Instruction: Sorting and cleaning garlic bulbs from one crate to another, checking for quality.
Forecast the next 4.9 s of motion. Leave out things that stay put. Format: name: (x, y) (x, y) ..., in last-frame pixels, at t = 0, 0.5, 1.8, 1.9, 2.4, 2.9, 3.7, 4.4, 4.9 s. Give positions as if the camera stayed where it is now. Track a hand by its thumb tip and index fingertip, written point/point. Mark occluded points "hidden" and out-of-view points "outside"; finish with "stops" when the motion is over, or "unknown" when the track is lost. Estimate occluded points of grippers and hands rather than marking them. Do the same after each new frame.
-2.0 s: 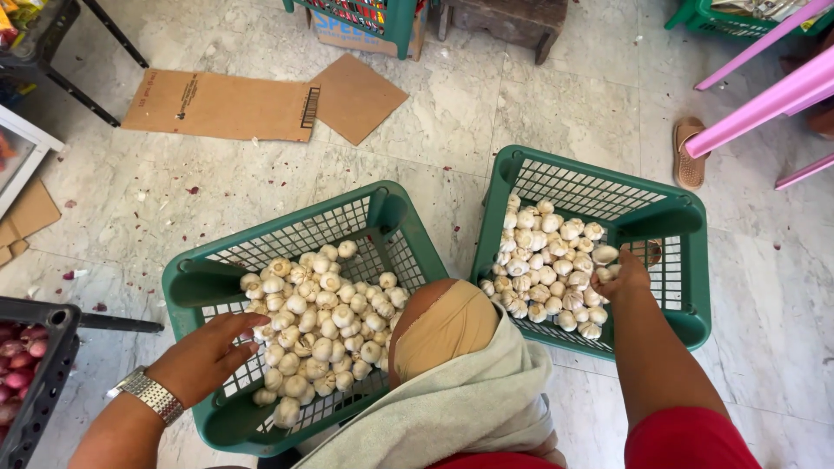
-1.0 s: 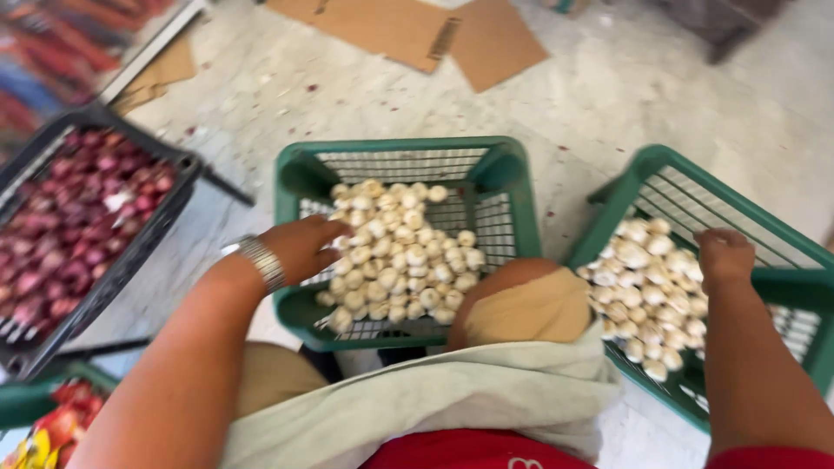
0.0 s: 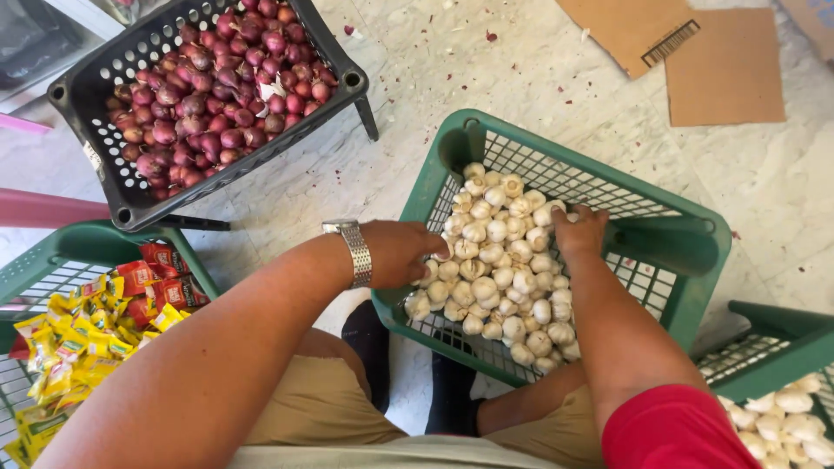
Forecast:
handful of white garlic bulbs: (568, 216) (550, 217) (529, 268) (537, 281) (539, 291) (551, 276) (541, 280) (547, 286) (545, 291)
left hand: (422, 276)/(442, 258) (429, 285)/(444, 267) (489, 266)/(509, 242) (506, 267)/(523, 245) (528, 269)/(564, 236) (531, 274)/(569, 238) (520, 280)/(559, 243) (527, 291)/(562, 237) (524, 299)/(554, 254)
right hand: (554, 212)/(574, 211) (529, 217)/(563, 210) (541, 263)/(516, 224) (562, 277)/(531, 232) (554, 293)/(524, 267) (527, 290)/(551, 236) (516, 296)/(545, 255) (525, 299)/(559, 259) (521, 308)/(558, 269)

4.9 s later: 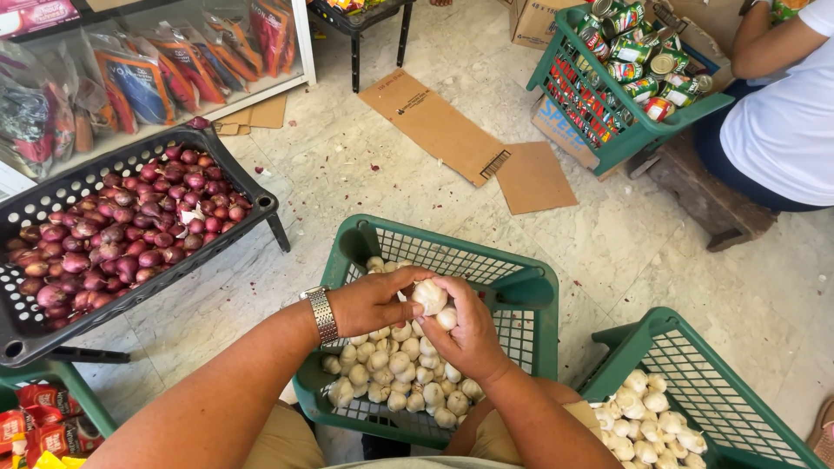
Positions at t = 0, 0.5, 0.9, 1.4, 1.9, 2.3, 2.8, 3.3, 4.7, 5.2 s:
handful of white garlic bulbs: (434, 302) (428, 307) (429, 306) (428, 304) (427, 306) (426, 308) (659, 361) (678, 425) hidden hidden
left hand: (421, 312)/(436, 279) (416, 308)/(430, 283) (415, 306)/(431, 284) (413, 311)/(428, 280) (411, 313)/(426, 283) (406, 314)/(423, 282) (378, 313)/(394, 294) (368, 317)/(385, 297) (365, 332)/(378, 313) (368, 336)/(381, 317)
right hand: (421, 319)/(436, 280) (418, 323)/(427, 286) (421, 318)/(429, 280) (419, 317)/(431, 279) (418, 321)/(428, 282) (418, 321)/(429, 283) (641, 360)/(668, 354) (653, 422)/(669, 428) (430, 284)/(430, 275) (396, 320)/(396, 315)

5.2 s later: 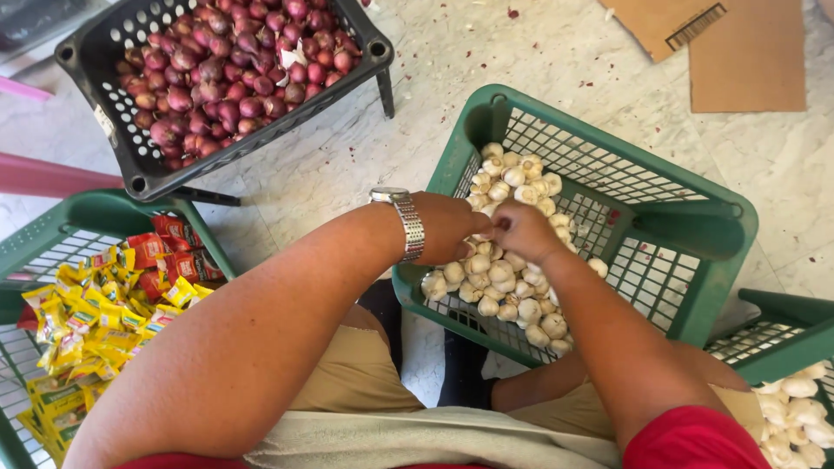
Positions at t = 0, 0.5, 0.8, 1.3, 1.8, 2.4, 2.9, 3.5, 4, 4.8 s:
handful of white garlic bulbs: hidden hidden (491, 234) (516, 235) (552, 237) (546, 261) (571, 260) (559, 260) (534, 231) (589, 227)
left hand: (468, 255)/(487, 234) (467, 248)/(485, 228) (470, 246)/(490, 225) (464, 247)/(483, 226) (509, 237)/(527, 218) (542, 245)/(571, 209) (553, 231)/(589, 196) (555, 239)/(584, 214) (503, 232)/(532, 196) (488, 227)/(522, 186)
right hand: (495, 230)/(496, 224) (486, 276)/(476, 261) (493, 247)/(493, 230) (473, 257)/(473, 235) (567, 194)/(527, 220) (592, 216)/(531, 236) (590, 240)/(562, 224) (543, 274)/(564, 215) (526, 255)/(542, 207) (571, 250)/(581, 215)

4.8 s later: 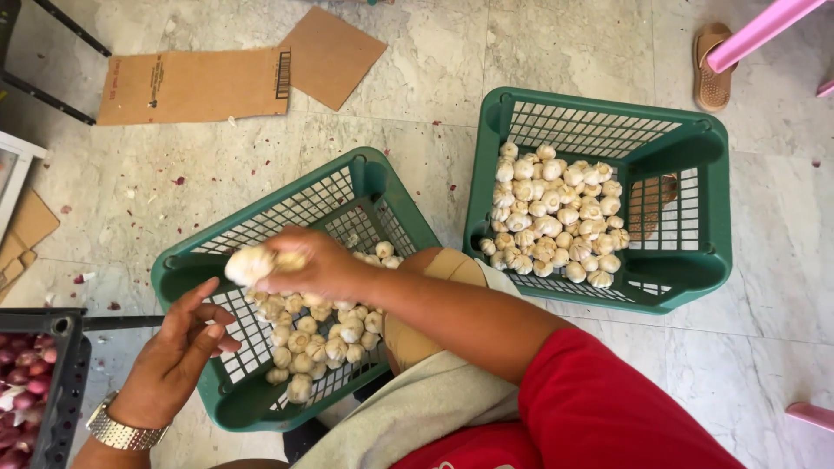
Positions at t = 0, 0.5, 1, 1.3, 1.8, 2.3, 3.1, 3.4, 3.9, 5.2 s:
handful of white garlic bulbs: (261, 264) (532, 181) (546, 225) hidden hidden hidden hidden hidden hidden hidden
left hand: (217, 333)/(212, 285) (230, 338)/(237, 309) (230, 356)/(237, 322) (228, 361)/(235, 329) (235, 359)/(241, 330) (244, 359)/(250, 331) (241, 364)/(246, 334) stops
right hand: (264, 289)/(253, 262) (519, 195)/(525, 180) (536, 206)/(535, 201) (535, 199)/(536, 195) (520, 169)/(523, 159) (298, 215)/(292, 210) (324, 296)/(303, 299) (337, 280)/(329, 274) (322, 292)/(319, 287) (286, 278)/(283, 282)

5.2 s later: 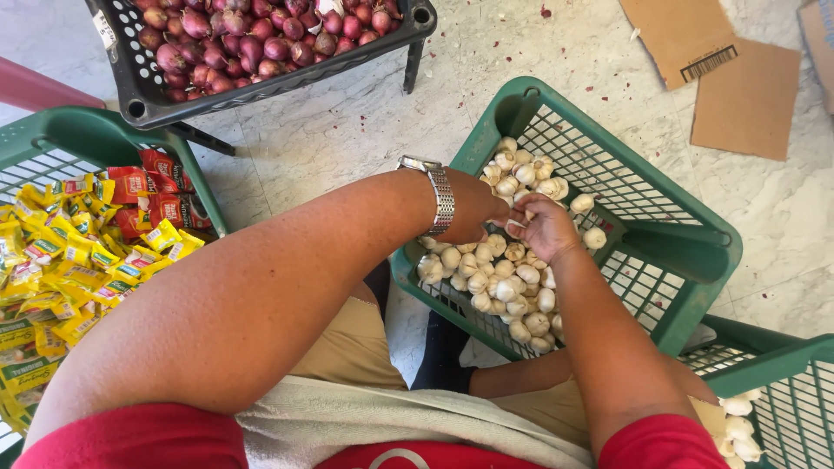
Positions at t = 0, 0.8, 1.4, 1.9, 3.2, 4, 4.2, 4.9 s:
handful of white garlic bulbs: hidden hidden hidden hidden hidden (478, 262) (528, 237) (660, 286)
left hand: (480, 241)/(499, 222) (478, 241)/(496, 223) (478, 234)/(500, 217) (483, 235)/(500, 215) (477, 241)/(503, 219) (476, 225)/(493, 204) (500, 228)/(520, 206) (629, 287)/(655, 258)
right hand: (529, 205)/(523, 203) (421, 226)/(421, 208) (451, 262)/(448, 251) (469, 268)/(472, 250) (500, 251)/(500, 242) (478, 278)/(473, 243) (519, 252)/(527, 219) (631, 288)/(680, 264)

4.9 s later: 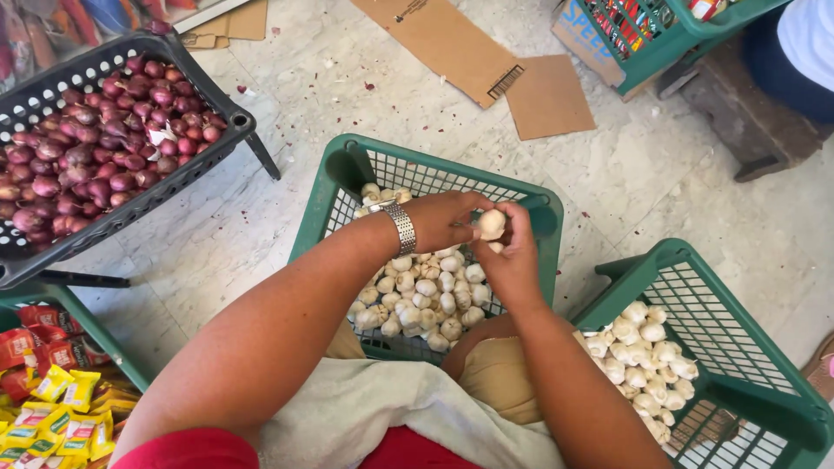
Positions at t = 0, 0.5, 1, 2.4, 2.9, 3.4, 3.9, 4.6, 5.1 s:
handful of white garlic bulbs: (491, 228) (479, 228) (482, 227) (447, 236) (437, 235) (482, 225) (715, 336) (685, 347) (671, 348)
left hand: (473, 238)/(483, 211) (469, 236)/(482, 202) (460, 230)/(483, 203) (437, 240)/(454, 217) (419, 243)/(443, 213) (410, 247)/(436, 206) (374, 240)/(390, 214) (370, 243)/(384, 221) (364, 247)/(377, 225)
right hand: (471, 238)/(493, 206) (465, 243)/(488, 208) (525, 210)/(490, 204) (438, 247)/(443, 230) (432, 250)/(433, 229) (485, 237)/(485, 218) (708, 327)/(718, 329) (700, 340)/(712, 337) (704, 325)/(711, 320)

